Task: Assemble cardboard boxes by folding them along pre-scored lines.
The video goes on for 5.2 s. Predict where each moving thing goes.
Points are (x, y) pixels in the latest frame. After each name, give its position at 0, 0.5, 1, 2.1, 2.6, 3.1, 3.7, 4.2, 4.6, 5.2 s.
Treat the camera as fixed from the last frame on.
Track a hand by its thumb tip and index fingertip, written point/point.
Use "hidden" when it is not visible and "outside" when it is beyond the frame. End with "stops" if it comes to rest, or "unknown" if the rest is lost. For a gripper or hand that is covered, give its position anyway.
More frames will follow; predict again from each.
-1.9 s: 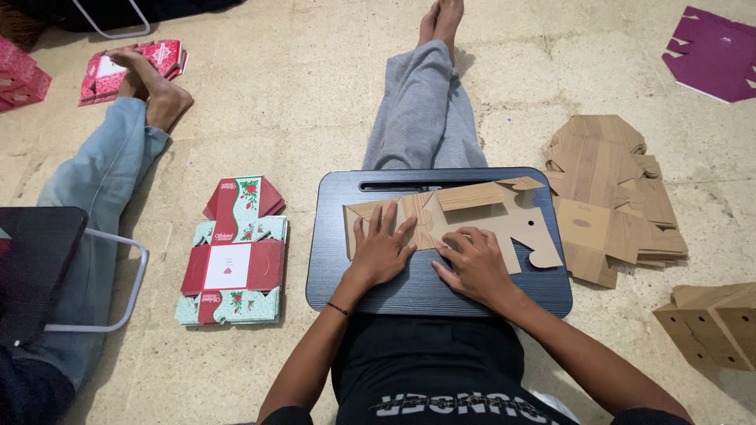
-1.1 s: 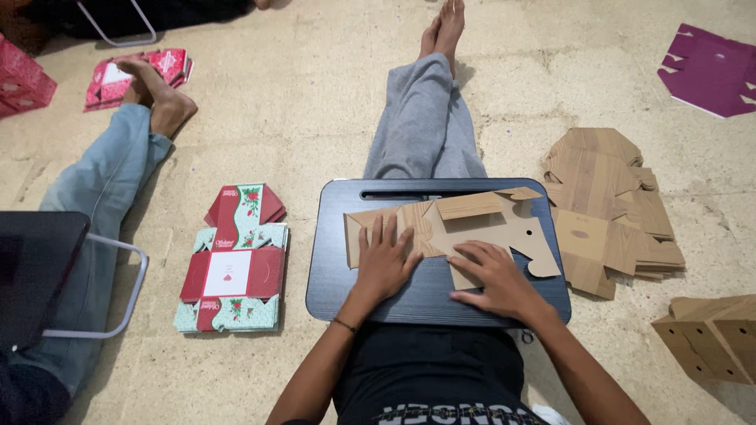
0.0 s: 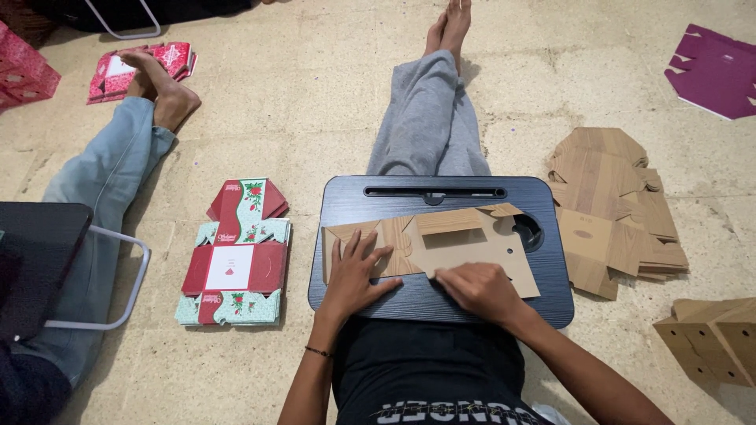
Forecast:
left hand: (404, 283)/(393, 249) (419, 251)/(388, 229) (434, 262)/(428, 229) (422, 255)/(428, 229) stops
right hand: (442, 281)/(437, 274) (440, 261)/(446, 252) (421, 304)/(438, 261) (399, 312)/(426, 274) (429, 308)/(449, 273) (505, 277)/(507, 261) (523, 260)/(532, 253) (471, 280)/(482, 265) (476, 283)/(495, 268) (476, 276)/(493, 272)

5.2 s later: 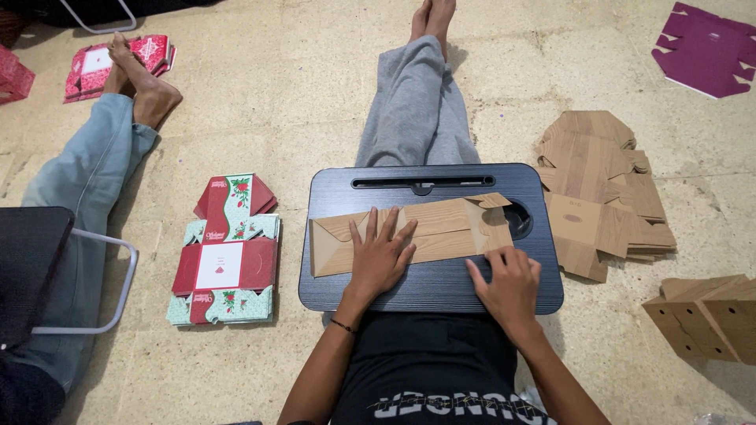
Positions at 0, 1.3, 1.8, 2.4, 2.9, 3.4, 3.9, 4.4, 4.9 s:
left hand: (415, 246)/(416, 222) (414, 246)/(415, 222) (413, 246)/(415, 222) (416, 246)/(415, 222) (388, 243)/(376, 210) (349, 262)/(330, 236) (385, 275)/(370, 250) (387, 247)/(390, 232) (400, 264)/(412, 262)
right hand: (469, 263)/(485, 259) (467, 263)/(480, 258) (461, 235)/(477, 210) (448, 239)/(469, 203) (447, 232)/(469, 198) (383, 283)/(381, 254) (439, 248)/(443, 239) (443, 251)/(440, 250) (430, 262)/(425, 267)

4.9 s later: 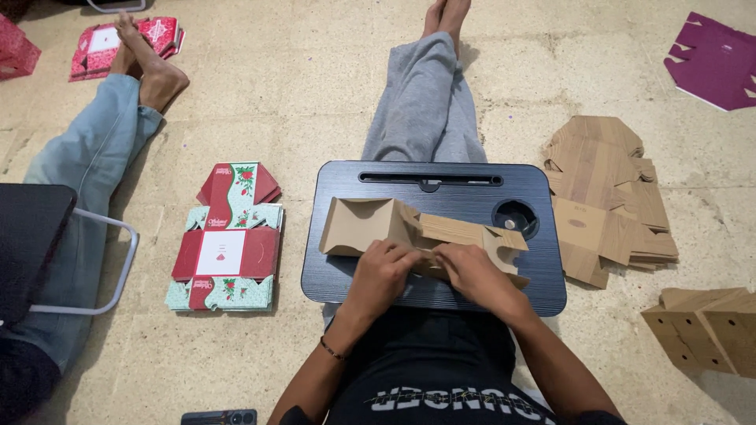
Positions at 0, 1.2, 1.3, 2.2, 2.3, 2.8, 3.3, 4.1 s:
wood-grain cardboard box: (419, 236) (422, 236) (418, 236) (409, 234) (410, 233) (406, 230) (396, 231) (393, 231)
left hand: (410, 258)/(422, 257) (440, 261)/(444, 266) (443, 266)/(446, 272) (442, 265)/(446, 268) (440, 262)/(446, 264) (436, 262)/(450, 254) (414, 262)/(433, 252) (421, 262)/(435, 249)
right hand: (440, 258)/(435, 262) (490, 271)/(488, 263) (478, 266)/(474, 258) (462, 266)/(441, 249) (461, 261)/(451, 248) (468, 262)/(449, 249) (444, 259)/(440, 257) (443, 262)/(432, 252)

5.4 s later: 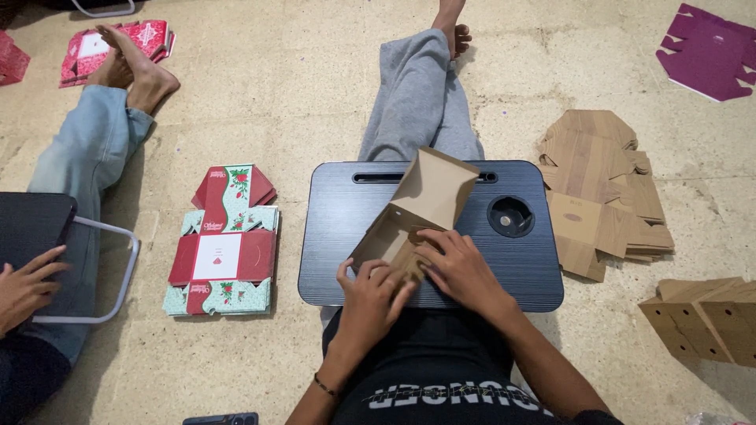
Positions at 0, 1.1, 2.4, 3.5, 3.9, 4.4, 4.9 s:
wood-grain cardboard box: (413, 217) (443, 222) (446, 227) (453, 233) (447, 232) (441, 222) (440, 212)
left hand: (413, 287)/(406, 275) (390, 263)/(394, 259) (385, 256)/(392, 252) (397, 254)/(401, 254) (403, 253)/(404, 254) (409, 267)/(413, 264) (412, 257)/(420, 245)
right hand: (424, 266)/(416, 250) (423, 284)/(444, 273) (419, 258)/(404, 256) (414, 258)/(407, 254) (436, 263)/(436, 260) (434, 260)/(423, 254) (423, 262)/(414, 250)

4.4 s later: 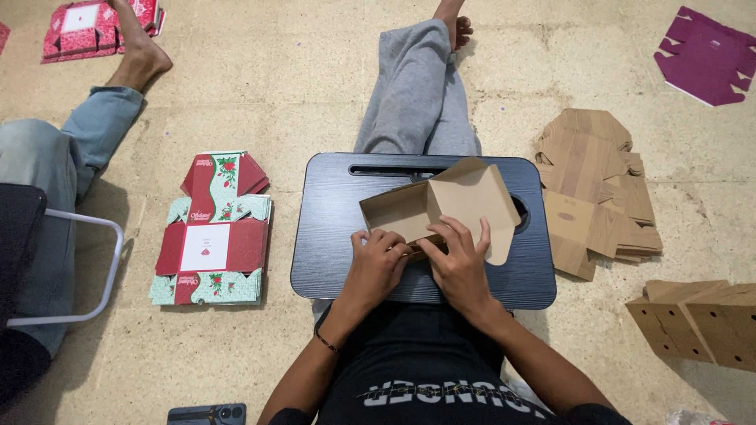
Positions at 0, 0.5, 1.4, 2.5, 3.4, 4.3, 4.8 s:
wood-grain cardboard box: (439, 213) (440, 203) (439, 204) (423, 208) (434, 208) stops
left hand: (406, 257)/(410, 254) (409, 247)/(418, 235) (383, 222)/(367, 199) (385, 191)/(386, 190) (392, 206)/(392, 206) (392, 215)/(392, 215) (400, 235)/(385, 193)
right hand: (432, 251)/(421, 244) (421, 252)/(412, 239) (498, 215)/(508, 205) (471, 203)/(471, 194) (474, 207)/(480, 228) (471, 202)/(481, 231) (463, 250)/(484, 197)

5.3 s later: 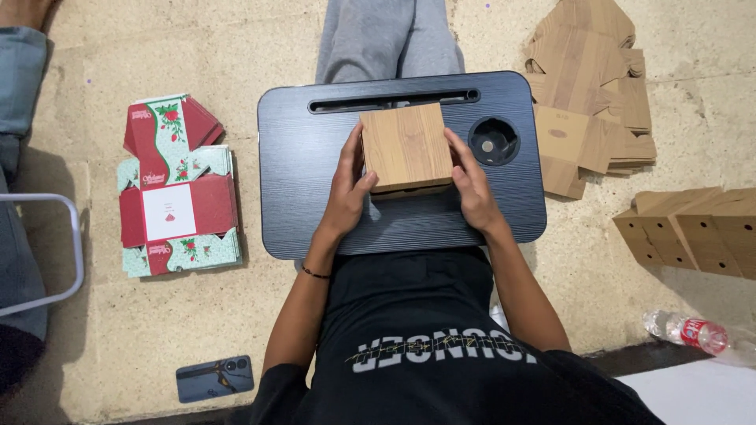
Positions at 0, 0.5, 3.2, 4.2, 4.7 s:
flat wood-grain cardboard blank: (575, 94) (575, 94) (575, 94) (627, 97) (608, 51)
left hand: (376, 169)/(358, 121) (387, 179)/(359, 124) (398, 161)/(406, 146) (402, 140)/(417, 128) (377, 157)/(390, 142)
right hand: (457, 166)/(448, 128) (449, 169)/(444, 131) outside (581, 179)/(608, 163) (679, 91)/(667, 96)

